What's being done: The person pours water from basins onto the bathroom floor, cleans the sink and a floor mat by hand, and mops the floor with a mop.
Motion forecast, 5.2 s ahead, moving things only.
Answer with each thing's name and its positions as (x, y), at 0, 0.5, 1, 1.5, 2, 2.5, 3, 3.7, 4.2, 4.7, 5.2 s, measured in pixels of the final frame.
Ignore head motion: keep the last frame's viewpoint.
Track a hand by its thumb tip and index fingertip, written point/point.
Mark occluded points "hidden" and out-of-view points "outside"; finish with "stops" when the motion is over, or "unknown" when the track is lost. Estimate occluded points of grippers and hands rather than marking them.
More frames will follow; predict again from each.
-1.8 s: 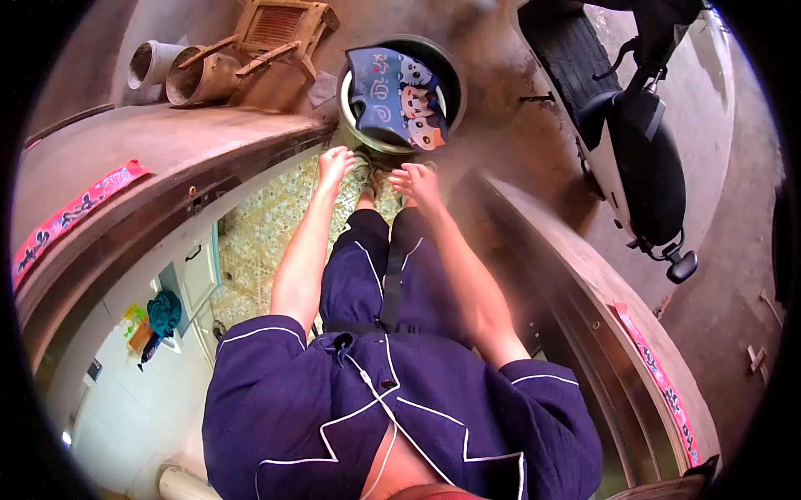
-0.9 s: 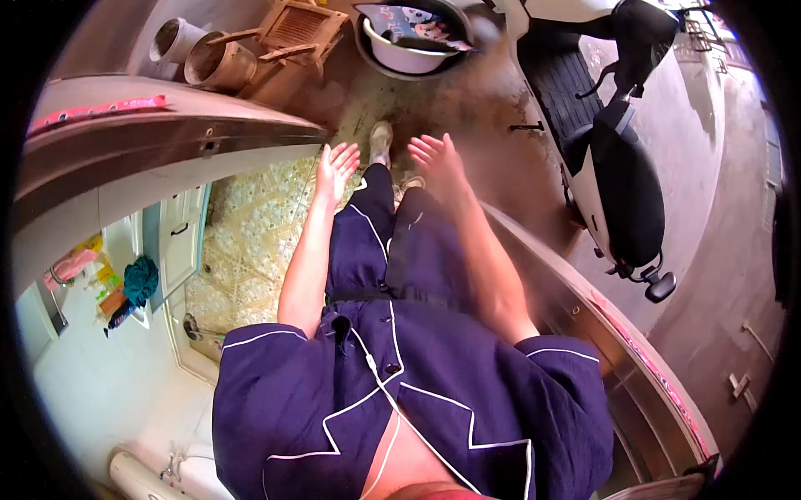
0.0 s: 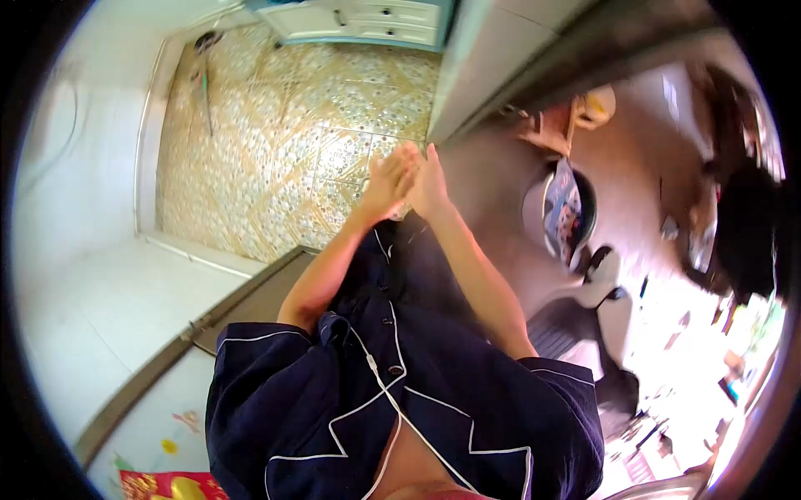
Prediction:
brown door with frosted floral glass panel: (213, 362) (213, 362) (213, 362) (213, 362) (213, 362) (213, 362) (226, 371) hidden hidden (610, 228) (610, 228)
left hand: (412, 174)/(415, 151) (251, 148)/(257, 152) (201, 195)/(205, 187) (175, 219)/(174, 203) (158, 258)/(156, 254) (141, 260)/(144, 246) (213, 289)/(222, 297) (246, 258)/(253, 262) (118, 140)/(125, 129) (133, 108)/(138, 106) (138, 81)/(142, 82)
right hand: (433, 146)/(405, 146) (253, 128)/(241, 138) (182, 164)/(185, 166) (165, 218)/(159, 219) (156, 228)/(158, 227) (145, 239)/(155, 236) (135, 212)/(140, 204) (151, 158)/(156, 157) (139, 123)/(144, 123) (54, 113)/(50, 116) (96, 59)/(96, 63)

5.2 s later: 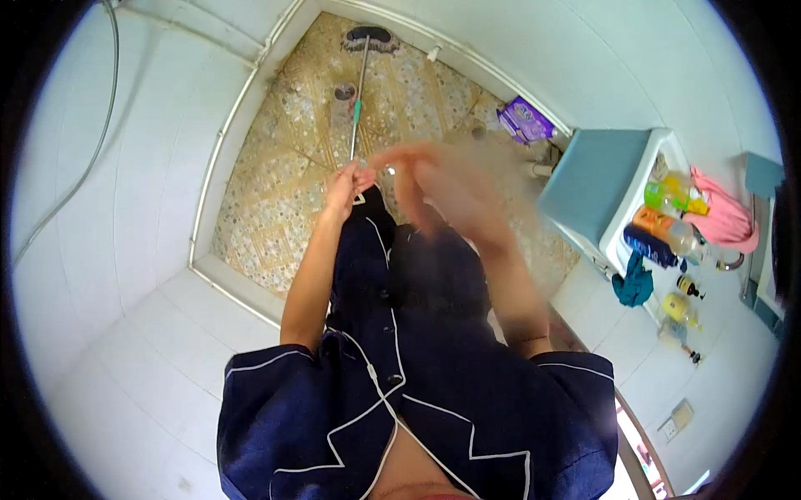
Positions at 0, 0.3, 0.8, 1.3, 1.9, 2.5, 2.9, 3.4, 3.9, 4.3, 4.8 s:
mop with metal handle and green collar: (357, 111) (357, 111) (357, 111) (357, 111) (357, 111) (357, 111) (355, 125) (330, 85) (359, 46) (401, 73) (339, 30)
left hand: (354, 161)/(363, 170) (363, 82)/(372, 87) (396, 45)/(403, 53) (409, 43)/(419, 48) (412, 49)/(412, 50) (362, 112)/(351, 111) (356, 137)/(350, 139) (317, 115)/(311, 120) (359, 77)/(359, 83) (428, 112)/(428, 119) (353, 53)/(356, 61)
right hand: (413, 171)/(382, 168) (402, 102)/(398, 111) (436, 66)/(432, 71) (428, 52)/(433, 58) (408, 52)/(410, 46) (400, 91)/(396, 96) (407, 95)/(402, 99) (406, 101)/(405, 108) (354, 93)/(347, 104) (441, 119)/(438, 130) (354, 59)/(353, 66)

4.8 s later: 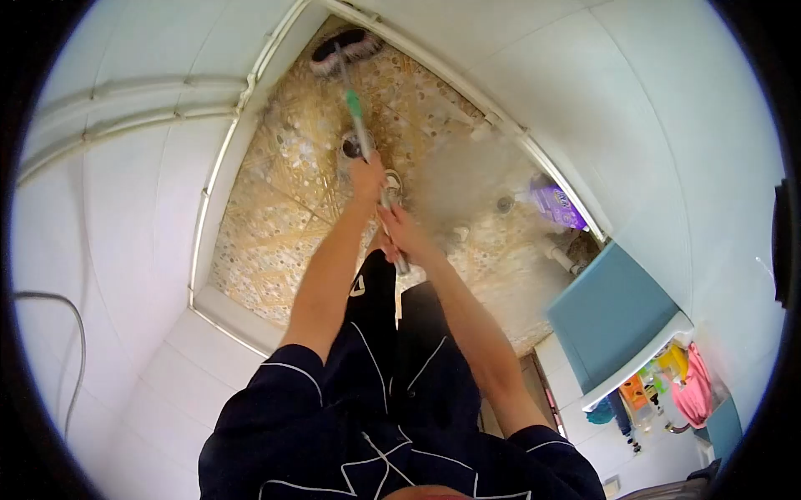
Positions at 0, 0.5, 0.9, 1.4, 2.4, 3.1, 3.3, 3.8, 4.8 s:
mop with metal handle and green collar: (354, 106) (390, 162) (390, 152) (384, 153) (314, 179) (265, 248) (286, 218) (414, 141) (424, 203)
left hand: (375, 151)/(379, 166) (419, 221)/(414, 233) (415, 209)/(406, 217) (400, 200)/(399, 219) (341, 217)/(344, 234) (294, 261)/(297, 272) (320, 238)/(322, 250) (444, 187)/(437, 193) (441, 252)/(436, 256)
right hand: (380, 209)/(377, 213) (430, 298)/(423, 291) (420, 277)/(414, 271) (407, 275)/(397, 276) (339, 280)/(342, 293) (310, 316)/(323, 324) (338, 300)/(349, 310) (465, 267)/(460, 277) (440, 291)/(433, 307)

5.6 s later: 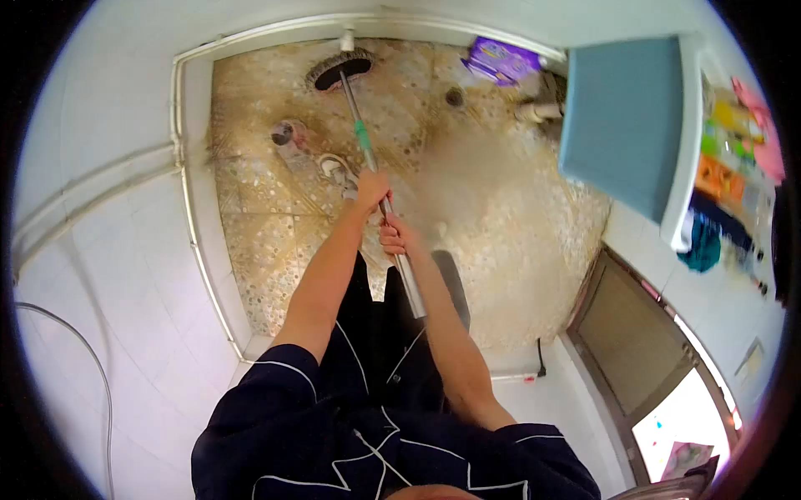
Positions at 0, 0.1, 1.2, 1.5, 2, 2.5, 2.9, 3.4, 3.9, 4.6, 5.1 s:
mop with metal handle and green collar: (363, 136) (397, 166) (387, 196) (329, 253) (355, 269) (268, 277) (266, 324) (275, 297) (316, 226) (256, 232) (257, 234)
left hand: (385, 167)/(385, 184) (421, 205)/(420, 218) (402, 235)/(404, 251) (352, 275)/(357, 283) (386, 277)/(395, 283) (285, 286)/(294, 289) (275, 324)/(284, 325) (289, 295)/(298, 298) (346, 234)/(351, 239) (136, 363)/(131, 349) (132, 375)/(125, 358)
right hand: (391, 212)/(386, 223) (428, 249)/(420, 258) (406, 273)/(400, 295) (360, 310)/(369, 326) (414, 338)/(425, 344) (307, 328)/(319, 327) (288, 352)/(297, 354) (311, 327)/(319, 331) (377, 282)/(376, 297) (304, 275)/(310, 284) (309, 271)/(313, 282)

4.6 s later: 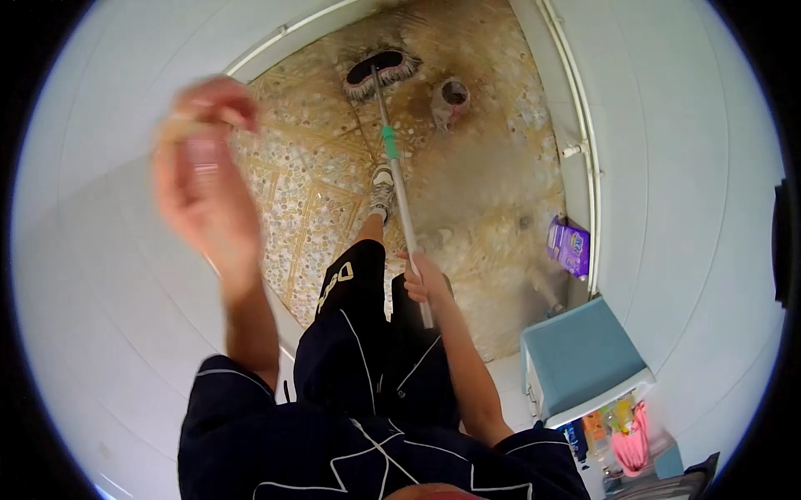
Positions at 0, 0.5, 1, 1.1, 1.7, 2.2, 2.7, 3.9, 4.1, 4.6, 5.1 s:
left hand: (188, 145)/(218, 95) (140, 161)/(169, 88) (65, 333)/(42, 222) (67, 368)/(28, 272) unknown
right hand: (416, 254)/(400, 257) (422, 256)/(407, 260) (420, 257)/(406, 262) (420, 256)/(407, 262) (422, 256)/(407, 262) (418, 262)/(415, 269) (410, 182)/(413, 157) (470, 184)/(500, 156) (470, 183)/(490, 160) (427, 186)/(437, 173) (419, 235)/(428, 227)

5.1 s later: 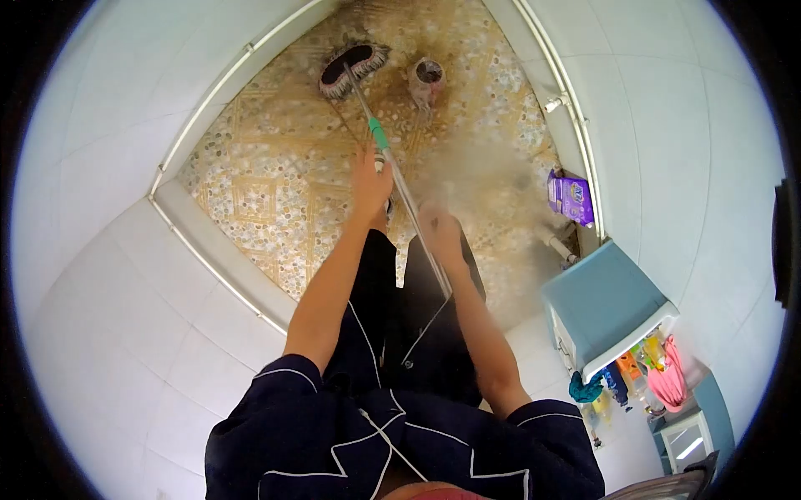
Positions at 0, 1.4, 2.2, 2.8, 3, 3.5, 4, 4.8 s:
mop with metal handle and green collar: (378, 134) (519, 213) (476, 49) (457, 66) (457, 66) (457, 66) (457, 66) (471, 56)
left hand: (387, 159)/(371, 149) (533, 255)/(528, 260) (499, 90)/(484, 96) (527, 61)/(530, 67) (530, 61)/(535, 67) (539, 71)/(537, 79) (537, 80)/(536, 83) (507, 75)/(502, 80)
right hand: (426, 212)/(433, 203) (544, 298)/(532, 302) (515, 118)/(508, 130) (535, 89)/(529, 83) (534, 80)/(532, 77) (542, 77)/(535, 72) (524, 82)/(514, 76) (522, 108)/(510, 116)

